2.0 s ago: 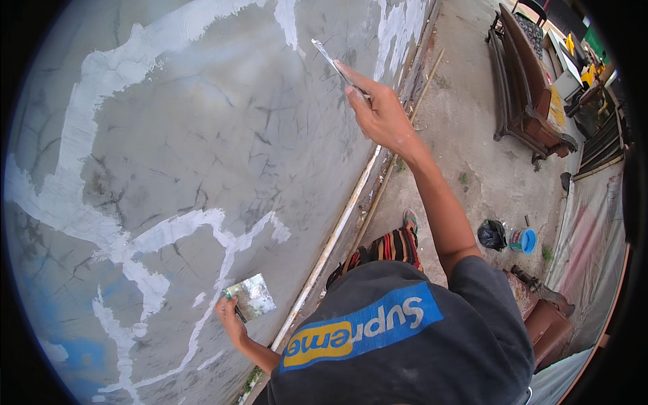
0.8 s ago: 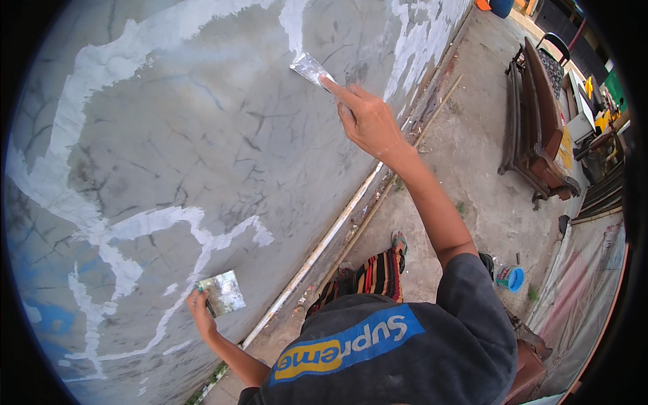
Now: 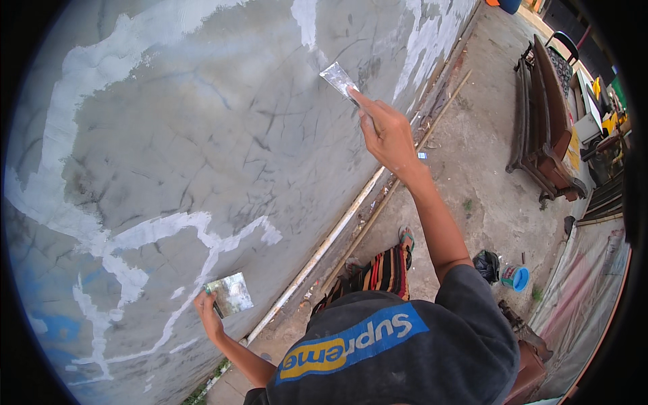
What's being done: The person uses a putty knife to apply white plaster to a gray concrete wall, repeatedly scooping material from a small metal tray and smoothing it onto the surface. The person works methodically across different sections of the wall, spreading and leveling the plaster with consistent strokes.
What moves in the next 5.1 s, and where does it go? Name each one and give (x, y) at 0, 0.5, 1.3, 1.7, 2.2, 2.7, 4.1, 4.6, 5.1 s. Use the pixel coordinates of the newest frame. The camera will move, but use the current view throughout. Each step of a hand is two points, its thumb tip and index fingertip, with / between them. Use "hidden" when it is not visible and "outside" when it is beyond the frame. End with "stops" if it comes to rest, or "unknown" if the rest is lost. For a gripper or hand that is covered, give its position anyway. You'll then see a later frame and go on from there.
narrow metal putty knife: (344, 85) (343, 103) (328, 98) (335, 89) (337, 111) (342, 118) (336, 129) (332, 119) (332, 71)
right hand: (362, 116)/(351, 88) (361, 130)/(351, 102) (335, 128)/(333, 103) (351, 122)/(344, 94) (346, 138)/(345, 114) (356, 142)/(350, 118) (343, 154)/(339, 132) (345, 148)/(337, 125) (353, 110)/(341, 79)

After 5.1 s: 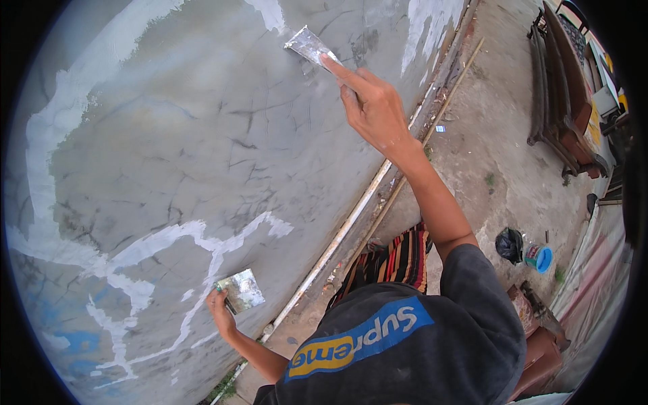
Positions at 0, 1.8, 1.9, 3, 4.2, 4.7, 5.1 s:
narrow metal putty knife: (316, 52) (338, 251) (340, 250) (381, 246) (441, 249) (449, 245) (451, 202)
flat rectangular metal plaster tray: (240, 292) (314, 258) (313, 257) (341, 268) (386, 263) (394, 258) (408, 253)
left hand: (220, 291)/(217, 287) (299, 249)/(307, 241) (299, 248)/(307, 239) (325, 251)/(337, 241) (364, 270)/(364, 250) (375, 262)/(377, 245) (384, 255)/(382, 240)
right hand: (347, 91)/(327, 59) (373, 258)/(348, 252) (375, 258)/(350, 252) (402, 246)/(400, 254) (459, 253)/(457, 255) (477, 236)/(466, 232) (472, 202)/(461, 193)

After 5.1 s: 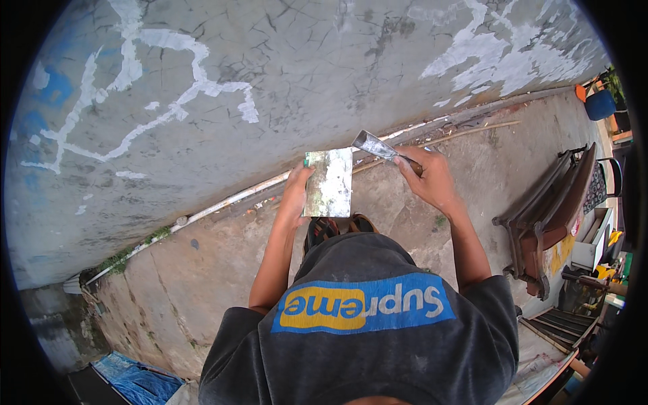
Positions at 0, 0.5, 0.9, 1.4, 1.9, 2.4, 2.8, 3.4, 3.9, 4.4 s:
narrow metal putty knife: (382, 150) (379, 156) (372, 175) (366, 166) (352, 179) (370, 177) (364, 189) (379, 187) (350, 173) (362, 178)
left hand: (308, 166)/(315, 161) (309, 167)/(312, 158) (314, 165)/(319, 160) (314, 170)/(322, 167) (315, 170)/(321, 171) (315, 173)/(319, 170) (314, 175)/(313, 168) (321, 171)/(323, 161) (309, 161)/(312, 155) (302, 161)/(308, 153)
right hand: (398, 161)/(393, 149) (396, 163)/(395, 156) (387, 180)/(385, 174) (381, 180)/(376, 173) (387, 185)/(369, 174) (392, 189)/(375, 177) (396, 191)/(377, 181) (394, 188)/(391, 184) (384, 181)/(364, 169) (394, 189)/(376, 177)

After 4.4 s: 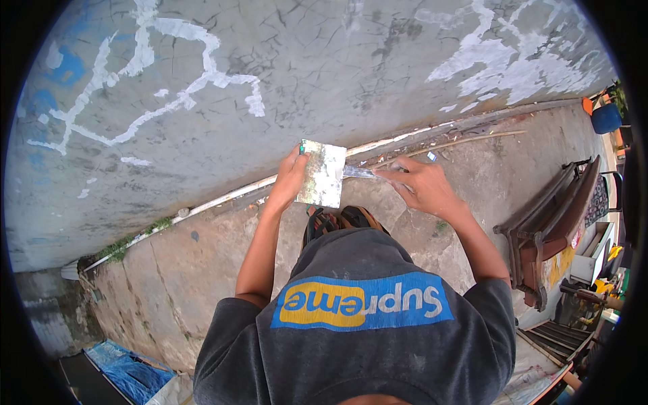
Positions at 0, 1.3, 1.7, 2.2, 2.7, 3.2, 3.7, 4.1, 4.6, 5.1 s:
narrow metal putty knife: (363, 173) (373, 91) (356, 46) (362, 49) (357, 49) (359, 47) (351, 52) (361, 52) (352, 59) (353, 57)
flat rectangular metal plaster tray: (321, 174) (196, 157) (202, 151) stops
left hand: (306, 154)/(312, 147) (181, 140)/(191, 141) (198, 136)/(203, 140) stops
right hand: (395, 186)/(378, 173) (371, 110)/(373, 96) (349, 73)/(360, 52) (357, 72)/(364, 54) (345, 77)/(354, 56) (355, 69)/(361, 53) (335, 72)/(347, 59) (358, 73)/(364, 60) (341, 74)/(351, 63) (343, 76)/(353, 64)

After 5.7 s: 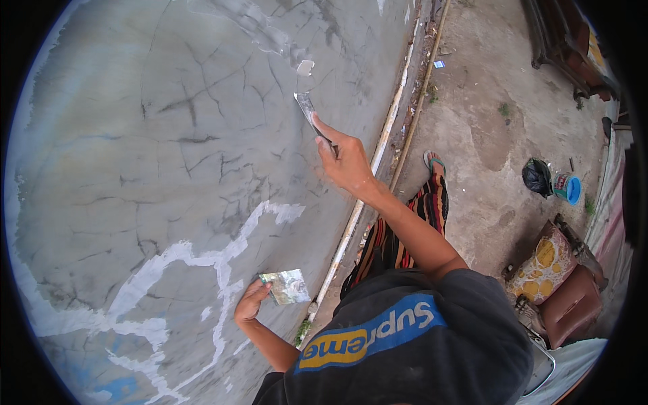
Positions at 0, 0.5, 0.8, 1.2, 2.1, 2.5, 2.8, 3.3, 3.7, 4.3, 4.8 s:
narrow metal putty knife: (309, 112) (315, 104) (316, 82) (313, 92) (322, 112) (312, 183) (267, 119) (285, 117) (292, 121) (273, 103) (271, 79)
right hand: (321, 134)/(318, 107) (337, 116)/(323, 100) (338, 106)/(325, 88) (310, 128)/(309, 106) (342, 132)/(329, 116) (334, 191)/(315, 180) (303, 139)/(279, 118) (327, 141)/(297, 120) (333, 138)/(298, 119) (323, 121)/(287, 104) (313, 104)/(282, 85)

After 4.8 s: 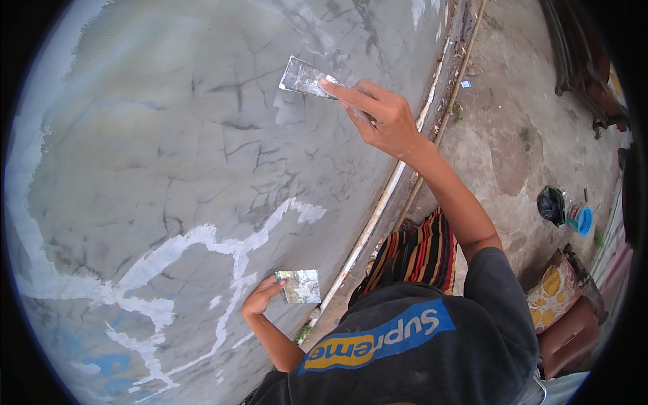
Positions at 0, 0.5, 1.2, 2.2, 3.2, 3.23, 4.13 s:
narrow metal putty knife: (312, 81) (308, 78) (320, 84) (321, 107) (363, 261) (367, 264) (388, 233)
flat rectangular metal plaster tray: (300, 287) (298, 286) (298, 286) (298, 286) (317, 247) (316, 245) (340, 251)
left hand: (283, 281)/(289, 278) (281, 280)/(287, 277) (280, 281)/(286, 277) (281, 281)/(287, 277) (303, 238)/(313, 230) (301, 238)/(311, 230) (329, 234)/(338, 224)
right hand: (349, 110)/(323, 87) (360, 103)/(326, 84) (343, 114)/(328, 86) (347, 136)/(330, 109) (388, 266)/(366, 257) (392, 269)/(370, 262) (401, 228)/(394, 238)

